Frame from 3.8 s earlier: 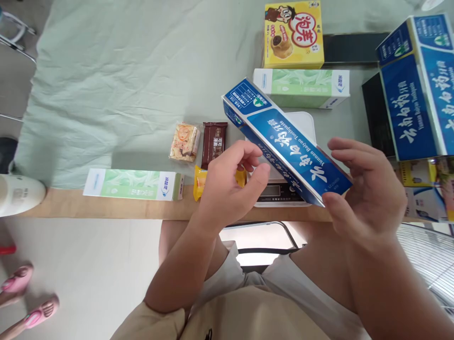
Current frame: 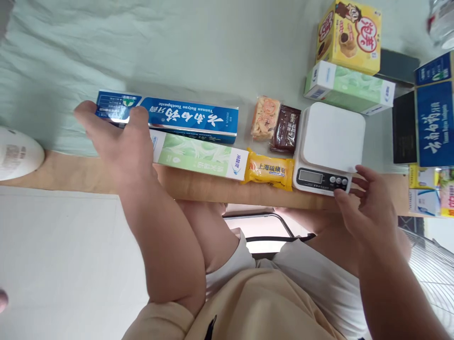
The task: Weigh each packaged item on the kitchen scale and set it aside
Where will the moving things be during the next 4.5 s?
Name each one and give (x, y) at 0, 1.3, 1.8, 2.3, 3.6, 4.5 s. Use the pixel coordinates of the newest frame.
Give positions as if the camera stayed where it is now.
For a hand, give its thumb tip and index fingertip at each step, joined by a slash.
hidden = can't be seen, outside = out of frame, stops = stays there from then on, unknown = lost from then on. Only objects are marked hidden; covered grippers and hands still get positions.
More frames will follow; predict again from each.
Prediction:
blue toothpaste box: (168, 116) (187, 118) (191, 118) (182, 119) stops
blue toothpaste box: (436, 113) (436, 113) (436, 113) (436, 113) outside (352, 137)
left hand: (135, 125)/(104, 104) (147, 125)/(119, 98) (147, 127)/(119, 105) (289, 90)/(303, 104) outside (367, 167)/(331, 187)
right hand: (337, 194)/(361, 166) (243, 170)/(243, 156) (242, 168)/(242, 155) (369, 146)/(365, 139) outside (392, 148)/(361, 127)

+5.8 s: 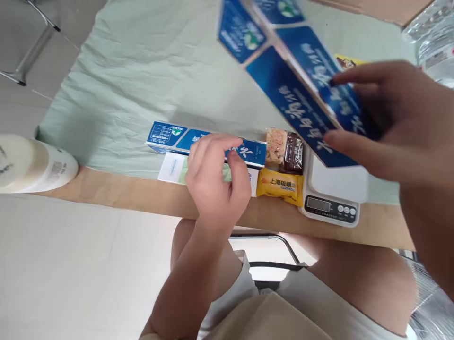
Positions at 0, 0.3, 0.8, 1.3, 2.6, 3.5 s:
blue toothpaste box: (298, 80) (203, 92) (211, 116) (216, 121) (219, 118) (219, 118)
light green toothpaste box: (359, 122) (359, 122) hidden hidden (359, 118) (372, 162)
left hand: (228, 153)/(247, 148) (219, 144)/(227, 138) (231, 147)/(228, 125) (237, 148)/(232, 126) (359, 112)/(336, 114) (365, 191)/(338, 153)
right hand: (298, 132)/(298, 78) (230, 115)/(217, 84) (233, 131)/(222, 113) (237, 136)/(227, 122) (367, 145)/(388, 129) (398, 183)/(403, 160)

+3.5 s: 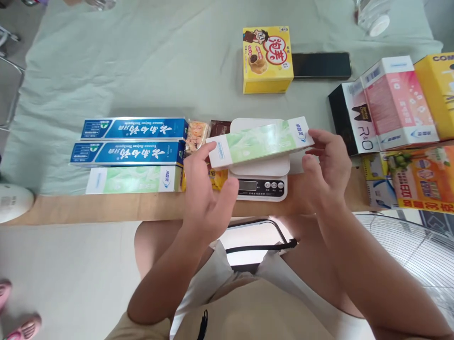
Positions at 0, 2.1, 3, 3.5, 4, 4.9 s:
light green toothpaste box: (260, 143) (146, 177) (122, 182) stops
yellow cream puff box: (267, 59) (267, 59) (267, 59) (267, 59) (271, 60) (278, 63)
left hand: (230, 176)/(215, 142) (80, 176)/(76, 195) outside (249, 196)/(255, 190) unknown
right hand: (302, 155)/(306, 131) (168, 195)/(167, 170) (174, 194)/(167, 165) (300, 124)/(301, 100) (298, 98)/(298, 83) (290, 101)/(292, 77)

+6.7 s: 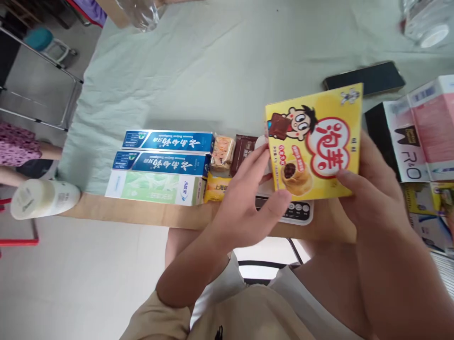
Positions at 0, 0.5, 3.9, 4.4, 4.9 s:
yellow cream puff box: (314, 144) (243, 76) (187, 109) stops
orange soap pack: (444, 203) (444, 203) (444, 203) (301, 153) (311, 136)
left hand: (300, 191)/(289, 144) (165, 165)/(167, 143) (285, 184)/(272, 149) (308, 192)/(301, 152) unknown
right hand: (324, 170)/(337, 127) (263, 88)/(273, 60) (332, 163)/(328, 144) (308, 174)/(298, 169) (316, 168)/(325, 133)

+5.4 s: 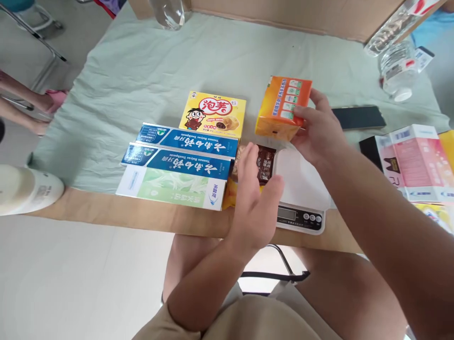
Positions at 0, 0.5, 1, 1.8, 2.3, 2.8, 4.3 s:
orange soap pack: (284, 108) (266, 117) (260, 121) (264, 115) stops
silver and black toothpaste box: (383, 161) (383, 161) (383, 161) (383, 161) (382, 162) (377, 157) (228, 139)
left hand: (274, 171)/(258, 142) (278, 174)/(260, 147) (286, 174)/(266, 150) (423, 224)/(405, 202) (401, 173)/(413, 186) unknown
right hand: (288, 109)/(302, 91) (272, 110)/(283, 94) (267, 114)/(275, 98) (397, 192)/(391, 182) (415, 185)/(394, 179) (406, 197)/(390, 174) (228, 183)/(214, 156)

